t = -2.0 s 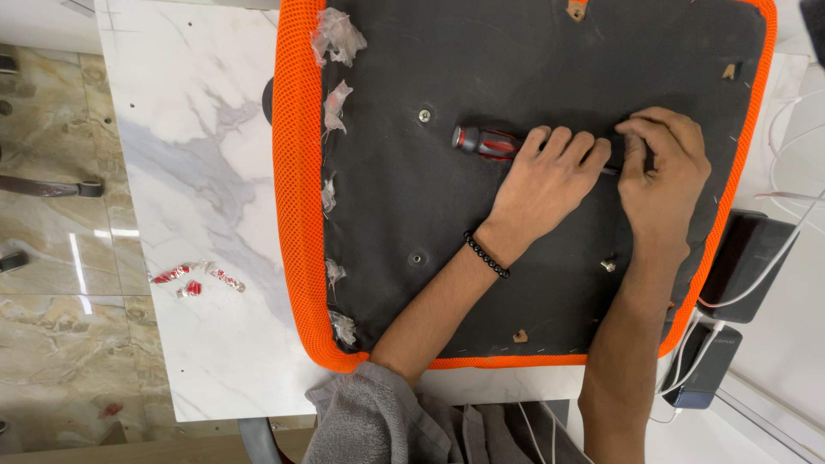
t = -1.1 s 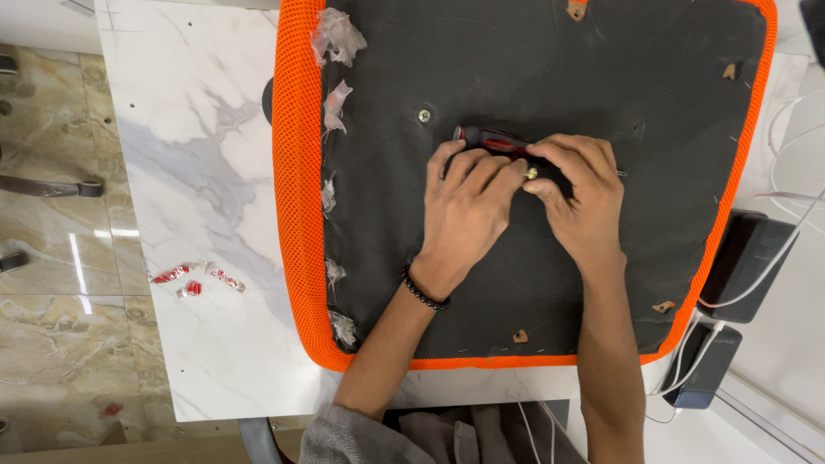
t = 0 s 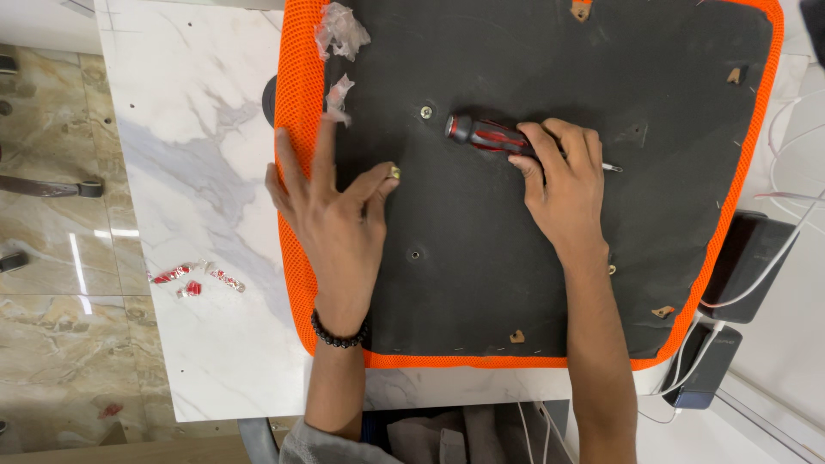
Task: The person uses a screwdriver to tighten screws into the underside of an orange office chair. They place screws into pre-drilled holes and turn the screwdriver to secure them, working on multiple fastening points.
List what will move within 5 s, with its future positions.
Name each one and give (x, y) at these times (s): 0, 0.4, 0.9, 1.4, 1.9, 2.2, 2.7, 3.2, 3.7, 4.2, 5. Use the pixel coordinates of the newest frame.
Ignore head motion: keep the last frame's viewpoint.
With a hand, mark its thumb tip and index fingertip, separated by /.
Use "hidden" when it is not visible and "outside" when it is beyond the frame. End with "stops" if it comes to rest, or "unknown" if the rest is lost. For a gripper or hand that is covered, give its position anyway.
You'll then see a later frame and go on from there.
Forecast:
small metal screw: (394, 171) (438, 211) (430, 230) (423, 247) (417, 264) (415, 265) hidden hidden hidden hidden hidden
left hand: (388, 183)/(385, 171) (425, 221)/(436, 203) (403, 268)/(407, 245) (402, 275)/(410, 258) (409, 270)/(412, 257) (405, 272)/(413, 253) (391, 280)/(410, 248) (388, 279)/(407, 250) (387, 279)/(406, 253) stops
right hand: (509, 150)/(523, 125) (445, 232)/(451, 199) (423, 261)/(420, 251) (418, 265)/(418, 258) (415, 272)/(421, 261) (417, 272)/(418, 263) (417, 262)/(416, 252) (408, 263)/(416, 253) (419, 265)/(412, 255) (403, 265)/(421, 256) (412, 265)/(417, 258)

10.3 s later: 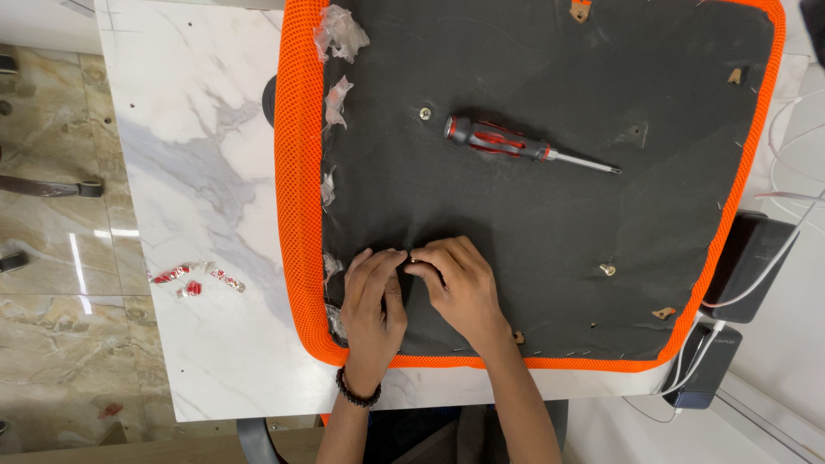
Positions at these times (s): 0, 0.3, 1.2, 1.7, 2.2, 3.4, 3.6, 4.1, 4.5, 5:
red and black screwdriver: (508, 140) (508, 140) (508, 140) (508, 140) (506, 138) (444, 288) (437, 309) (427, 307) (440, 312) (439, 294)
left hand: (391, 271)/(403, 253) (391, 271)/(403, 253) (391, 271)/(403, 254) (391, 270)/(401, 253) (419, 269)/(418, 254) (412, 271)/(407, 251) (416, 272)/(411, 259) (412, 270)/(416, 260) (408, 268)/(418, 260) (405, 266)/(417, 256)
right hand: (408, 262)/(415, 252) (411, 263)/(412, 252) (410, 266)/(410, 250) (407, 265)/(417, 250) (552, 176)/(564, 150) (418, 277)/(419, 273) (404, 281)/(415, 270) (411, 271)/(412, 268) (408, 279)/(411, 271) (408, 281)/(408, 270)

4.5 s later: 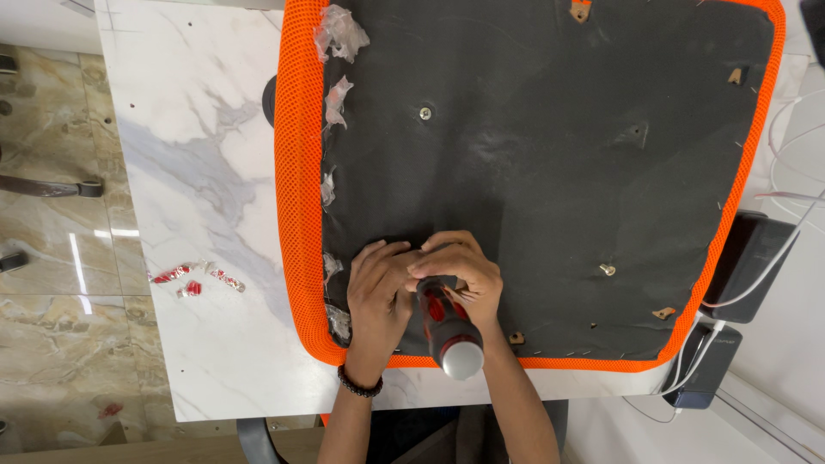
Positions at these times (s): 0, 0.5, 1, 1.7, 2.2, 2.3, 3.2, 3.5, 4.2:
red and black screwdriver: (441, 312) (440, 294) (432, 311) (444, 298) (436, 291) (441, 302) stops

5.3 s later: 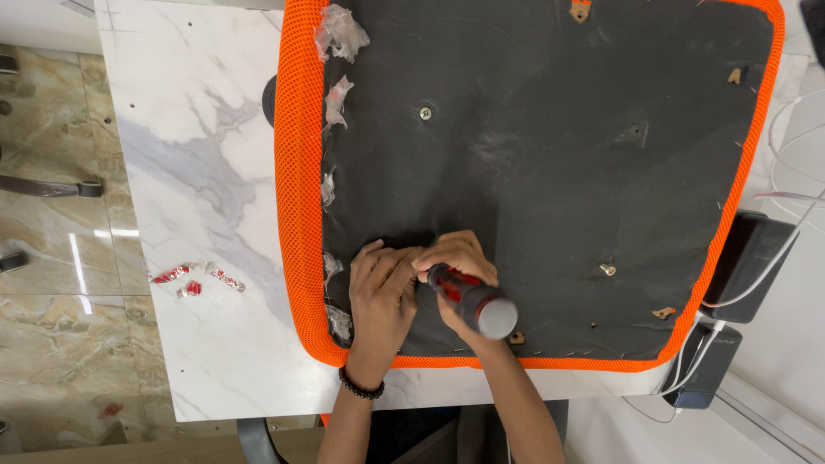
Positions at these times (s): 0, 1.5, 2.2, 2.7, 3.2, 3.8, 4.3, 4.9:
red and black screwdriver: (462, 290) (487, 46) (461, 66) (468, 35) (485, 44) (448, 41) (458, 47) (432, 67)
left hand: (412, 268)/(422, 252) (415, 108)/(430, 66) (422, 106)/(429, 98) (431, 93)/(431, 80) (428, 100)/(431, 84) (425, 105)/(423, 84) (425, 112)/(426, 84) (419, 115)/(423, 85)
right hand: (422, 264)/(424, 266) (431, 83)/(426, 88) (448, 96)/(424, 86) (425, 88)/(427, 67) (432, 86)/(426, 82) (419, 90)/(418, 83) (421, 85)/(419, 79) (413, 96)/(427, 88)

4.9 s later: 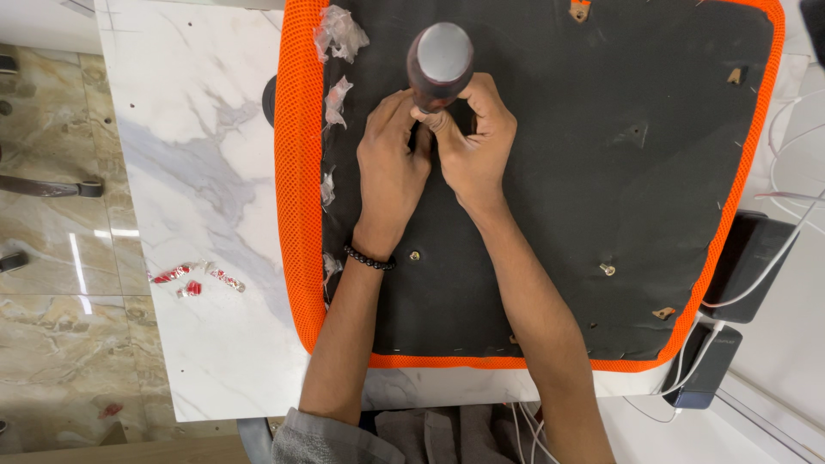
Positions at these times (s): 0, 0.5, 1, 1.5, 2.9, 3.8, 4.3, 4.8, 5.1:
red and black screwdriver: (436, 77) (428, 64) (462, 54) (458, 49) (465, 61) (463, 64) (494, 72) (480, 71) (516, 50)
left hand: (422, 123)/(426, 94) (420, 126)/(424, 93) (425, 124)/(430, 93) (430, 117)/(430, 93) (432, 112)/(427, 103) (432, 114)/(440, 89) (440, 112)/(434, 103) (436, 112)/(424, 115) (439, 121)/(438, 104)
right hand: (417, 105)/(431, 97) (412, 105)/(421, 96) (417, 104)/(427, 92) (430, 93)/(429, 87) (427, 102)/(435, 94) (430, 99)/(425, 92) (435, 102)/(442, 95) (430, 106)/(433, 98) (487, 86)/(474, 89)

